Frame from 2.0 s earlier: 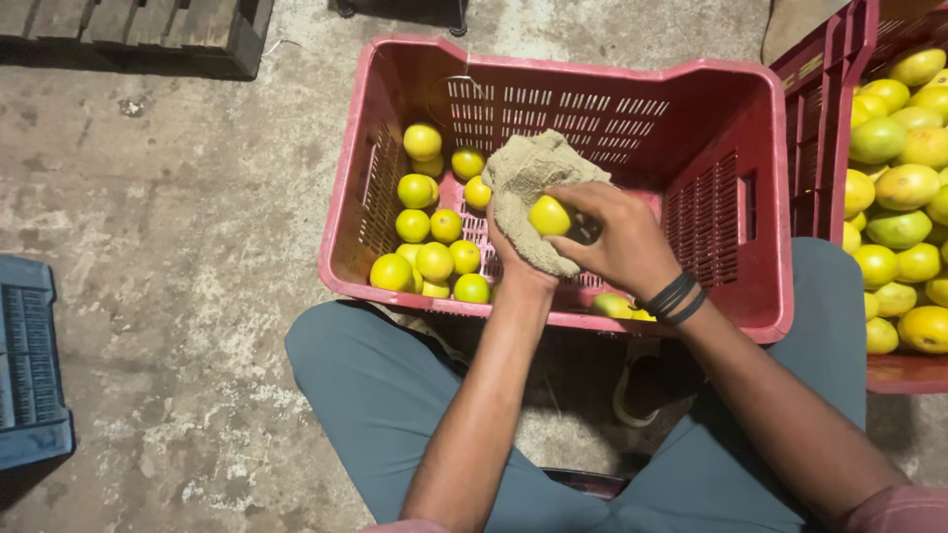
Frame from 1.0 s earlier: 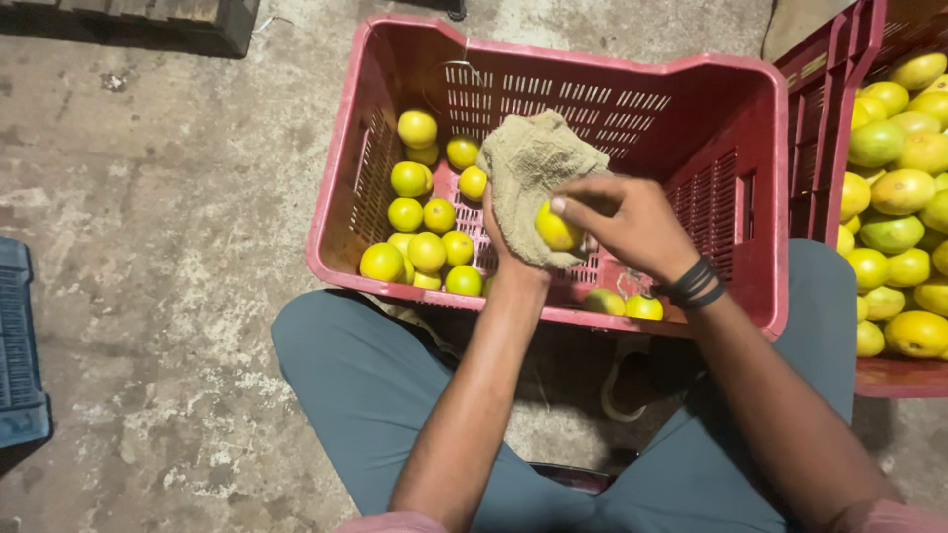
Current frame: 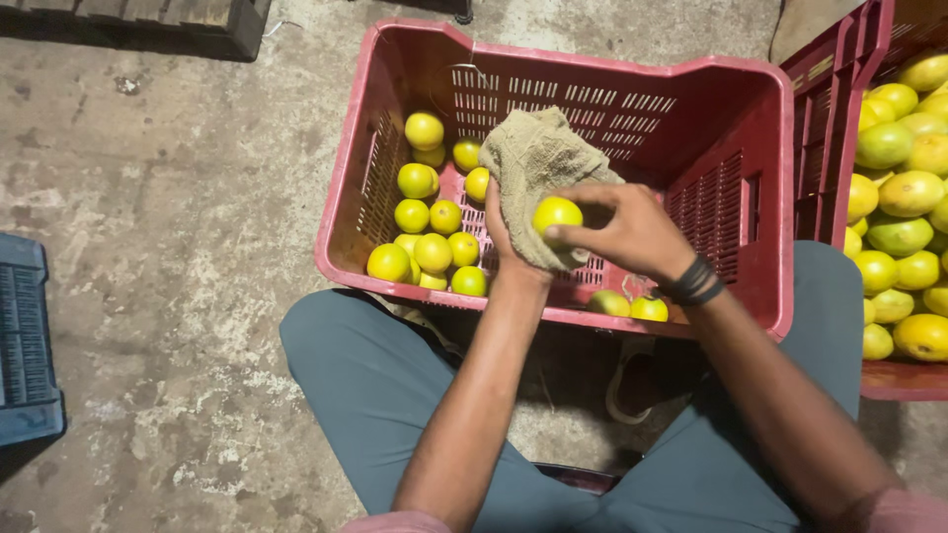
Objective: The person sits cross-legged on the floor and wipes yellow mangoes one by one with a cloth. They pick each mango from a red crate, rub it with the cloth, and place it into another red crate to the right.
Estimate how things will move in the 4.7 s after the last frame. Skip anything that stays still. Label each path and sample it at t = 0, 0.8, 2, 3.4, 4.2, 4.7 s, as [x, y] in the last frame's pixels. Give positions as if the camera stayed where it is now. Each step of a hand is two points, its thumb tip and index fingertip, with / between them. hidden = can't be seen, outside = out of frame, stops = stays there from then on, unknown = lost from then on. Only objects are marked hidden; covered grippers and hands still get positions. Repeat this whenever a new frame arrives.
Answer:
beige cloth: [539, 175] [531, 172] [527, 169] [512, 174] [516, 169] [524, 176]
yellow mango: [557, 219] [560, 218] [553, 215] [548, 220] [553, 192] [556, 196]
left hand: [490, 181]/[539, 151] [484, 177]/[525, 145] [489, 163]/[525, 138] [471, 165]/[500, 128] [481, 177]/[521, 143] [487, 182]/[526, 149]
right hand: [556, 237]/[553, 198] [559, 197]/[560, 185] [550, 228]/[542, 191] [549, 236]/[543, 206] [543, 214]/[546, 166] [556, 202]/[561, 169]

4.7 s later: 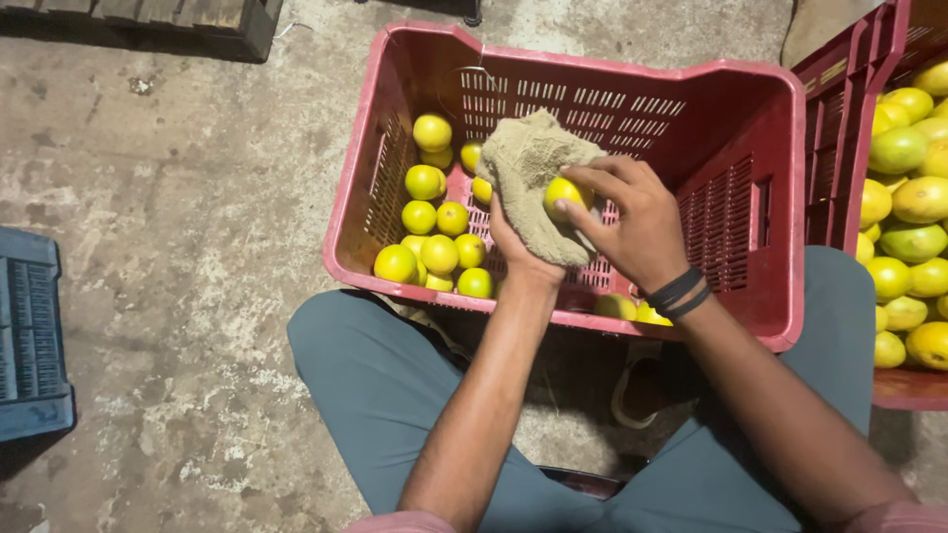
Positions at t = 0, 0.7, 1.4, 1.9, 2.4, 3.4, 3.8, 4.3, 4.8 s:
beige cloth: [533, 178] [527, 180] [535, 178] [545, 193] [531, 186] [467, 179] [516, 183] [564, 200] [568, 197]
yellow mango: [566, 198] [567, 204] [561, 201] [812, 175] hidden hidden hidden hidden hidden
yellow mango: hidden hidden hidden hidden hidden hidden [642, 168] [588, 224] [596, 220]
left hand: [495, 183]/[535, 151] [493, 192]/[533, 155] [502, 176]/[544, 153] [498, 170]/[528, 140] [477, 172]/[508, 139] [414, 181]/[448, 137] [451, 184]/[490, 140] [528, 183]/[573, 156] [533, 186]/[578, 165]
right hand: [566, 205]/[571, 171] [561, 222]/[558, 179] [553, 223]/[549, 177] [801, 201]/[784, 179] [849, 124]/[903, 77] [539, 318]/[523, 289] [631, 193]/[645, 132] [583, 252]/[587, 195] [590, 243]/[594, 192]

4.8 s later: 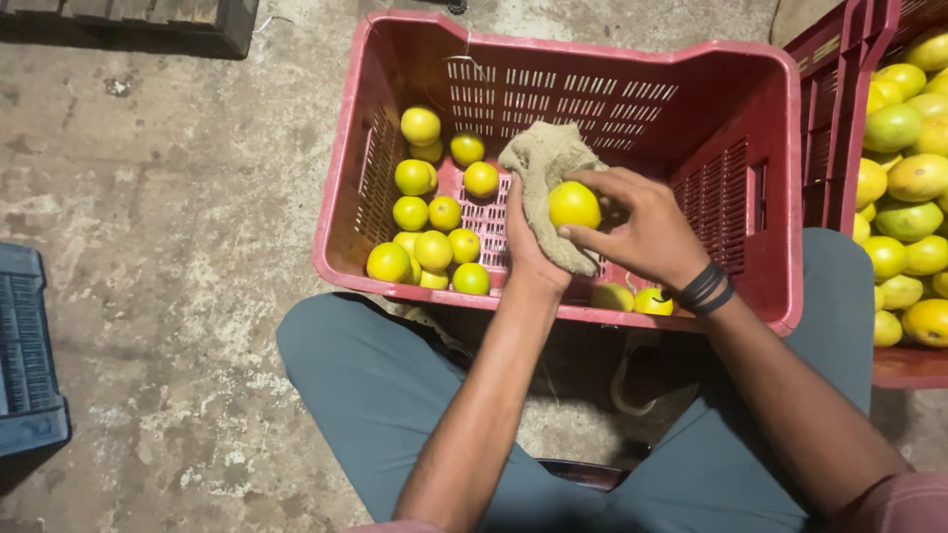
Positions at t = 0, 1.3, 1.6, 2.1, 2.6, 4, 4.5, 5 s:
beige cloth: [548, 185] [558, 152] [553, 158] [544, 168] [539, 170] stops
yellow mango: [573, 207] [565, 195] [579, 160] [561, 191] [559, 210] stops
left hand: [512, 175]/[557, 152] [513, 143]/[561, 134] [520, 154]/[568, 137] [517, 156]/[561, 137] [505, 166]/[548, 152] [504, 171]/[543, 150] stops
right hand: [567, 230]/[570, 179] [565, 223]/[575, 159] [569, 199]/[591, 137] [573, 197]/[585, 156] [561, 202]/[557, 170] [548, 225]/[547, 176] [552, 226]/[548, 172] [555, 230]/[549, 180]

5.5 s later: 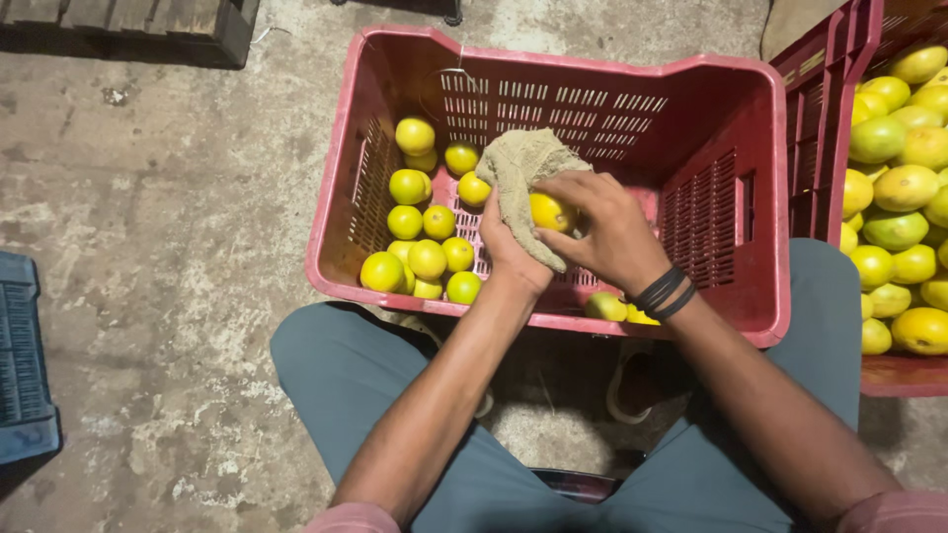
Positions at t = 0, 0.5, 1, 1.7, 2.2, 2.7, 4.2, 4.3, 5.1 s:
beige cloth: [526, 184] [531, 180] [538, 179] [535, 182] [535, 174] [543, 174] [558, 175] [547, 171] [539, 176]
yellow mango: [552, 212] [559, 195] [574, 182] [565, 206] [568, 182] [560, 213] [567, 215] [559, 210] [567, 208]
left hand: [495, 182]/[534, 161] [502, 177]/[546, 158] [506, 175]/[553, 155] [496, 174]/[544, 154] [500, 174]/[547, 155] [516, 166]/[556, 159] [514, 162]/[569, 150] [502, 160]/[553, 143] [494, 167]/[535, 145]
right hand: [543, 231]/[540, 184] [561, 218]/[566, 161] [575, 196]/[583, 159] [558, 224]/[557, 172] [575, 215]/[573, 153] [556, 245]/[558, 183] [572, 254]/[562, 181] [570, 249]/[562, 178] [571, 244]/[562, 174]

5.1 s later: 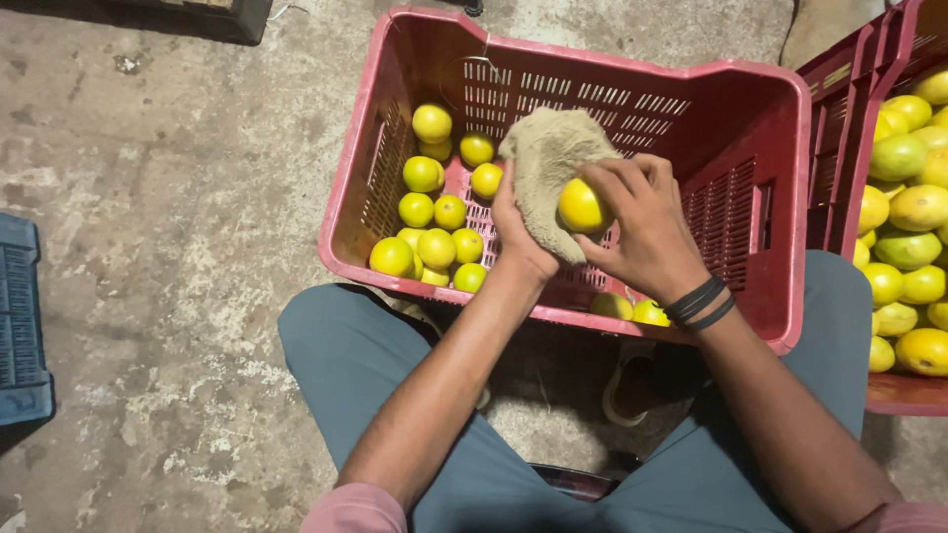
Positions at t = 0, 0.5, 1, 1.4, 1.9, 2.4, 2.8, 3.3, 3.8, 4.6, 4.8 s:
yellow mango: [584, 206] [577, 205] [568, 199] [583, 208] [567, 218] [569, 211] [567, 197] [568, 195] [573, 204] [575, 216] [597, 209]
left hand: [509, 161]/[552, 141] [521, 166]/[565, 152] [522, 166]/[562, 156] [533, 169]/[580, 160] [510, 170]/[550, 153] [506, 168]/[553, 154] [509, 168]/[558, 151] [502, 164]/[554, 146] [504, 163]/[557, 146] [504, 174]/[550, 155] [506, 167]/[556, 148]
right hand: [585, 242]/[581, 170] [576, 240]/[576, 173] [574, 239]/[566, 171] [581, 248]/[585, 167] [570, 251]/[569, 190] [564, 230]/[562, 183] [571, 220]/[579, 175] [578, 191]/[573, 158] [596, 206]/[586, 160] [571, 236]/[569, 184] [588, 231]/[597, 166]

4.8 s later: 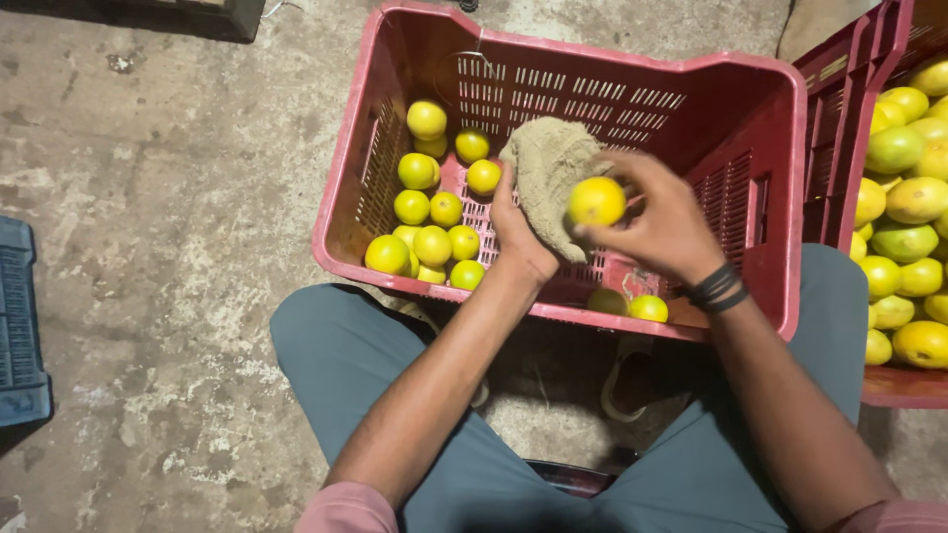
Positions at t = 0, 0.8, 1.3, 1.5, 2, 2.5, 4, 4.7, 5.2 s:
beige cloth: [552, 181] [538, 192] [513, 176] [518, 177] [526, 185] [529, 186] [527, 199] [519, 195] [528, 201]
greenish-yellow mango: [467, 277] [467, 277] [467, 277] [467, 277] [551, 218] [646, 153] [568, 237] [561, 218] [567, 231]
left hand: [505, 162]/[556, 143] [495, 187]/[527, 168] [464, 179]/[503, 154] [472, 182]/[506, 156] [479, 187]/[516, 163] [473, 177]/[516, 148] [491, 186]/[532, 168] stops
right hand: [587, 226]/[597, 161] [718, 113]/[783, 65] [519, 292]/[506, 274] [520, 303]/[508, 283] [511, 317]/[499, 288] [622, 186]/[635, 125] [551, 250]/[551, 210] [545, 245]/[539, 186] [566, 205]/[568, 191]

